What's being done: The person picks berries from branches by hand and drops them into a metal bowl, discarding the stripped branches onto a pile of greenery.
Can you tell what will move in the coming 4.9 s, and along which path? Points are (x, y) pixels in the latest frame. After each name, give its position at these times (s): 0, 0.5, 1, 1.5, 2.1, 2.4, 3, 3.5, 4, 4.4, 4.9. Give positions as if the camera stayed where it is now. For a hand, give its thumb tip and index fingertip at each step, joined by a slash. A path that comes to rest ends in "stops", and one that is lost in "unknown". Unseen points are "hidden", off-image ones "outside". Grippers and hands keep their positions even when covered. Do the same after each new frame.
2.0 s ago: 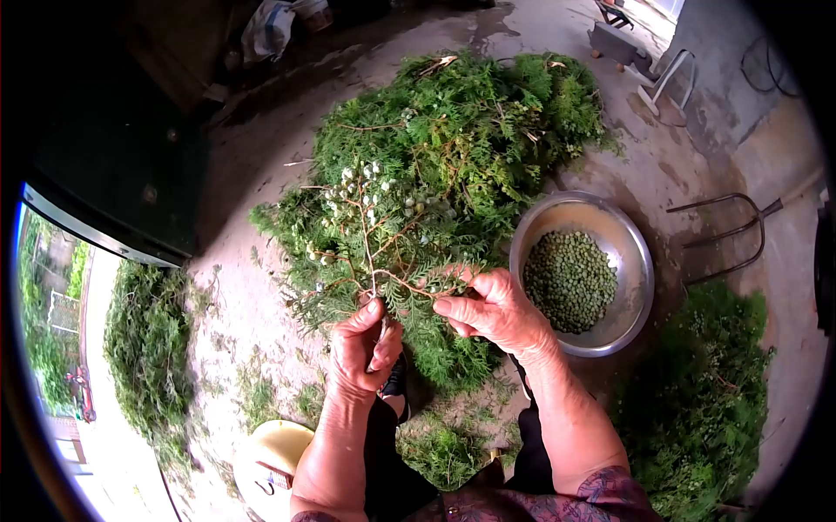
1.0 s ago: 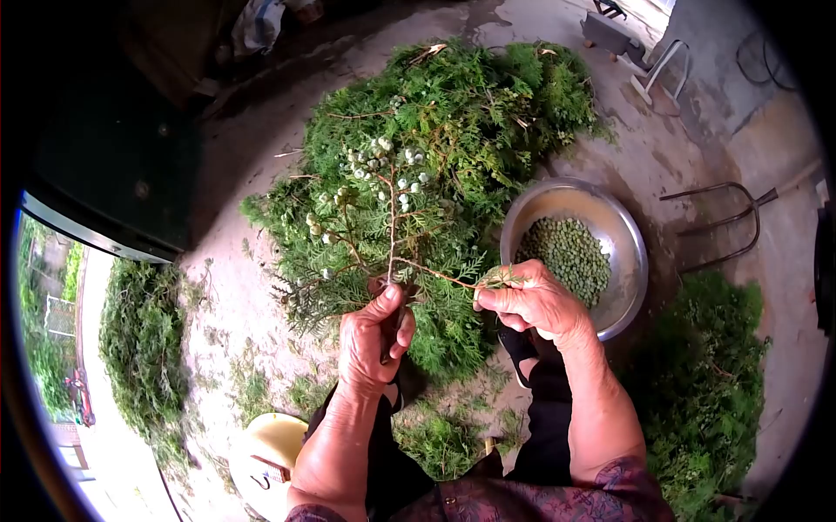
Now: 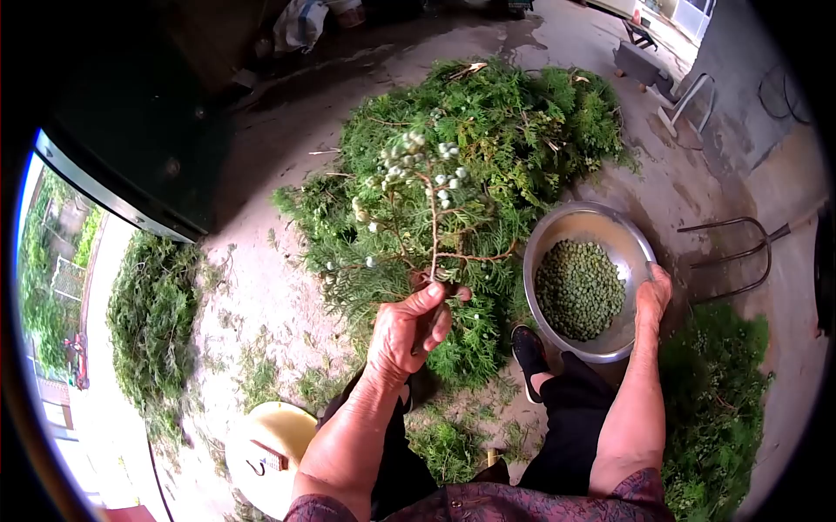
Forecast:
cypress branch with pale berries: (426, 222) (460, 239) (474, 257) (437, 255) (429, 258) (433, 260) (423, 287) (395, 391) (362, 466) (379, 470) (371, 447)
left hand: (434, 277)/(455, 289) (461, 291)/(471, 323) (491, 321)/(481, 354) (454, 306)/(458, 332) (453, 296)/(459, 319) (459, 303)/(461, 326) (423, 320)/(446, 344) (414, 432)/(427, 437) (395, 496)/(406, 494) (409, 495)/(414, 486) (408, 485)/(420, 480)
right hand: (651, 281)/(651, 264) (534, 272)/(531, 254) (468, 291)/(469, 274) (602, 254)/(597, 232) (463, 327)/(471, 280) (466, 307)/(473, 277) (459, 354)/(456, 342) (461, 454)/(459, 447) outside/(441, 513) (464, 521)/(456, 517) (453, 514)/(455, 507)

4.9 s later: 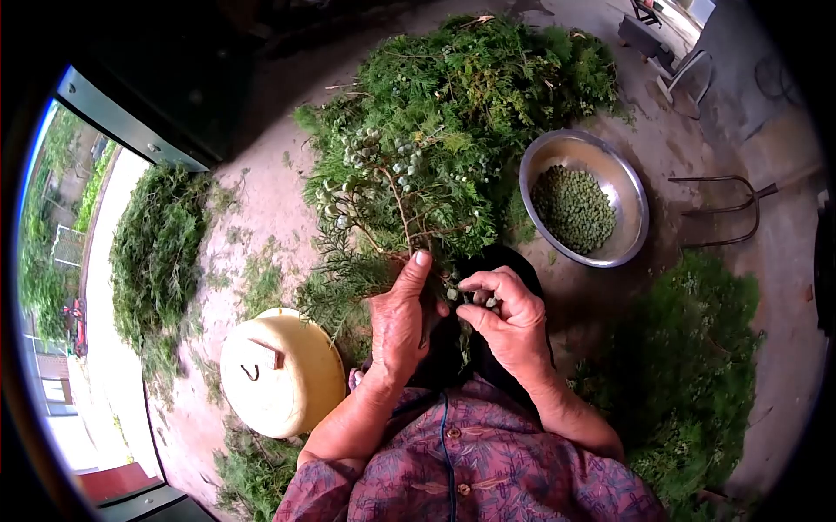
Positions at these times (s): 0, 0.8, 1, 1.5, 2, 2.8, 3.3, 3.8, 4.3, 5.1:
cypress branch with pale berries: (389, 202) (400, 210) (399, 206) (436, 222) (459, 257) stops
left hand: (419, 252)/(429, 261) (419, 253)/(429, 258) (420, 254)/(426, 259) (444, 295)/(450, 291) (447, 359)/(450, 353) (417, 332)/(420, 317) (425, 349)/(423, 339) (427, 335)/(429, 326) (433, 336)/(437, 329) (394, 327)/(389, 313)
right hand: (461, 306)/(464, 285) (458, 303)/(455, 291) (467, 325)/(462, 325) (644, 204)/(630, 195) (397, 354)/(413, 327) (419, 349)/(421, 334) (440, 343)/(435, 318) (500, 290)/(495, 280) (463, 309)/(459, 311) (468, 317)/(467, 312)

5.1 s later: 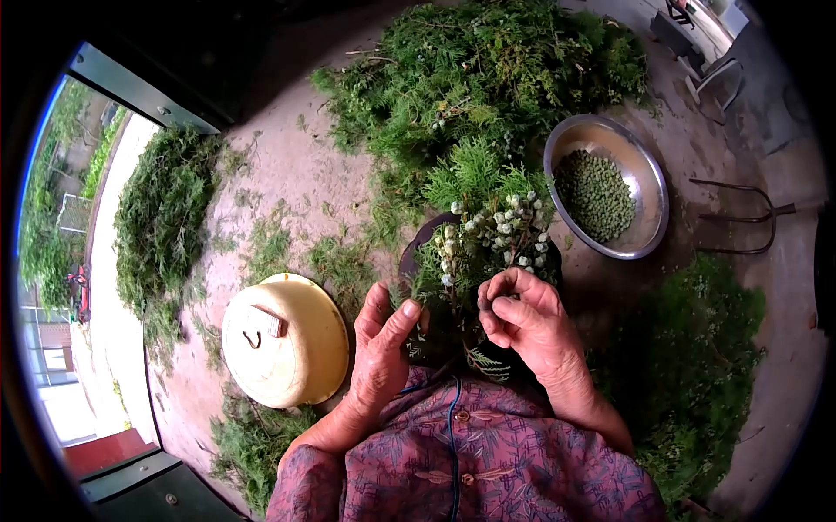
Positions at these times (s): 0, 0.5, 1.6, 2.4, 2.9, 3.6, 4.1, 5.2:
cypress branch with pale berries: (486, 240) (489, 240) (499, 240) (502, 240) (502, 240) (497, 243) (502, 242) (509, 238)
left hand: (413, 305)/(408, 289) (444, 295)/(447, 283) (476, 308)/(464, 297) (479, 302)/(471, 295) (466, 291)/(463, 302) (458, 284)/(456, 298) (473, 306)/(474, 291) (484, 304)/(470, 308)
right hand: (496, 300)/(494, 295) (472, 309)/(467, 295) (483, 299)/(486, 295) (484, 295)/(481, 282) (502, 282)/(499, 275) (511, 278)/(497, 278) (503, 287)/(487, 281) (474, 298)/(492, 276)

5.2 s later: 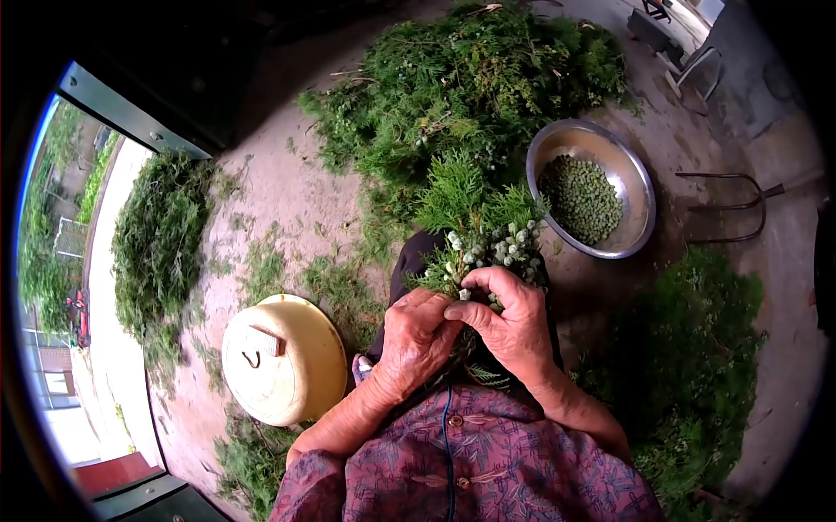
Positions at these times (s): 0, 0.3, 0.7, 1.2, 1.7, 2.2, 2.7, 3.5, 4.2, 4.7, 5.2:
cypress branch with pale berries: (483, 244) (482, 244) (478, 245) (480, 247) (477, 246) (466, 250) (473, 243) (476, 238) (452, 249) stops
handful of pale green berries: (494, 303) (503, 316) hidden hidden hidden (497, 328) hidden hidden hidden (468, 276) (482, 287)
left hand: (464, 308)/(451, 313) (465, 310)/(440, 325) (463, 301)/(447, 322) (462, 318)/(456, 337) (451, 303)/(442, 329) (398, 285)/(403, 275) (438, 277)/(435, 265) (463, 279)/(457, 281) (441, 286)/(442, 270) (438, 287)/(440, 277) (420, 277)/(422, 280)
right hand: (453, 302)/(468, 281) (495, 276)/(485, 277) (472, 289)/(470, 287) (486, 298)/(474, 282) (484, 296)/(485, 291) (480, 293)/(466, 287) (459, 295)/(454, 283) (473, 271)/(479, 251) (486, 260)/(478, 250) (444, 287)/(454, 260) (477, 259)/(471, 253)

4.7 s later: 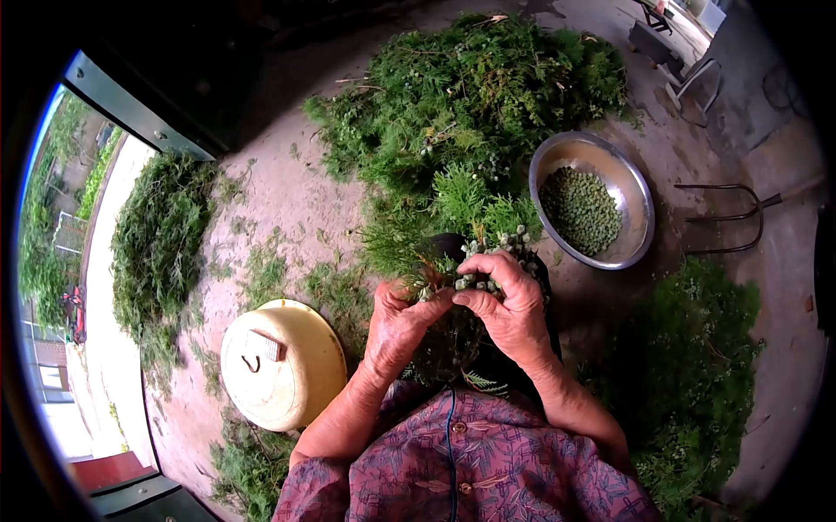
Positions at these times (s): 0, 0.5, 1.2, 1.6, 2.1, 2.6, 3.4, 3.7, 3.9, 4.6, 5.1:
handful of pale green berries: (479, 284) (493, 295) (489, 306) (486, 312) (488, 313) (470, 296) (469, 293) (467, 294) (468, 298) (471, 295) (496, 309)
left hand: (449, 294)/(451, 285) (431, 285)/(433, 287) (445, 298)/(444, 288) (431, 284)/(431, 283) (426, 287)/(429, 287) (435, 293)/(433, 281) (405, 294)/(418, 307) (421, 298)/(425, 290) (438, 309)/(432, 293) (440, 308)/(439, 295) (427, 302)/(428, 302)
right hand: (456, 294)/(466, 268) (489, 267)/(483, 262) (446, 286)/(446, 285) (468, 285)/(463, 278) (476, 274)/(470, 278) (446, 303)/(449, 288) (451, 305)/(445, 284) (449, 304)/(448, 283) (455, 305)/(454, 288) (454, 307)/(451, 295) (508, 286)/(489, 277)

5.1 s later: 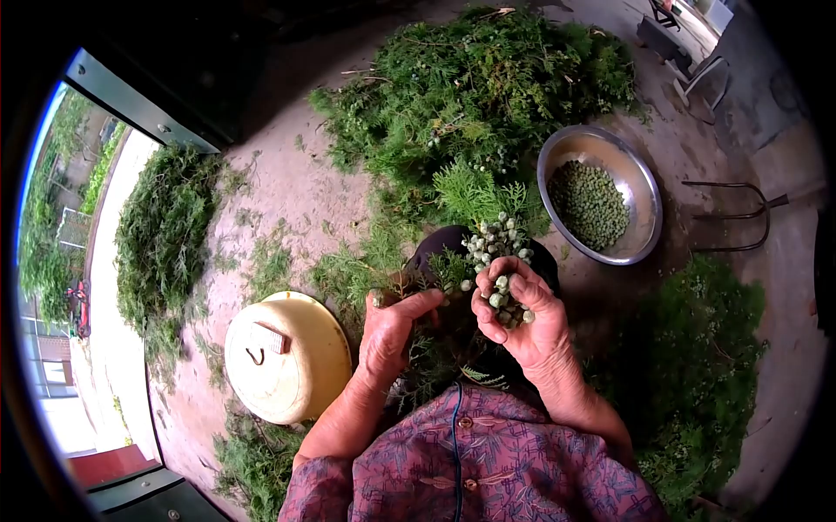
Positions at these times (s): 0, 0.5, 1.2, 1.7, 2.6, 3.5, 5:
cypress branch with pale berries: (468, 258) (457, 259) (462, 261) (483, 271) (490, 263) (483, 264) (464, 262)
handful of pale green berries: (507, 303) (499, 303) (475, 295) (601, 247) hidden hidden hidden
right hand: (519, 280)/(499, 270) (478, 296)/(478, 286) (458, 293)/(461, 279) (614, 226)/(606, 222) (686, 188)/(669, 194) (548, 241)/(536, 232) (458, 298)/(456, 281)

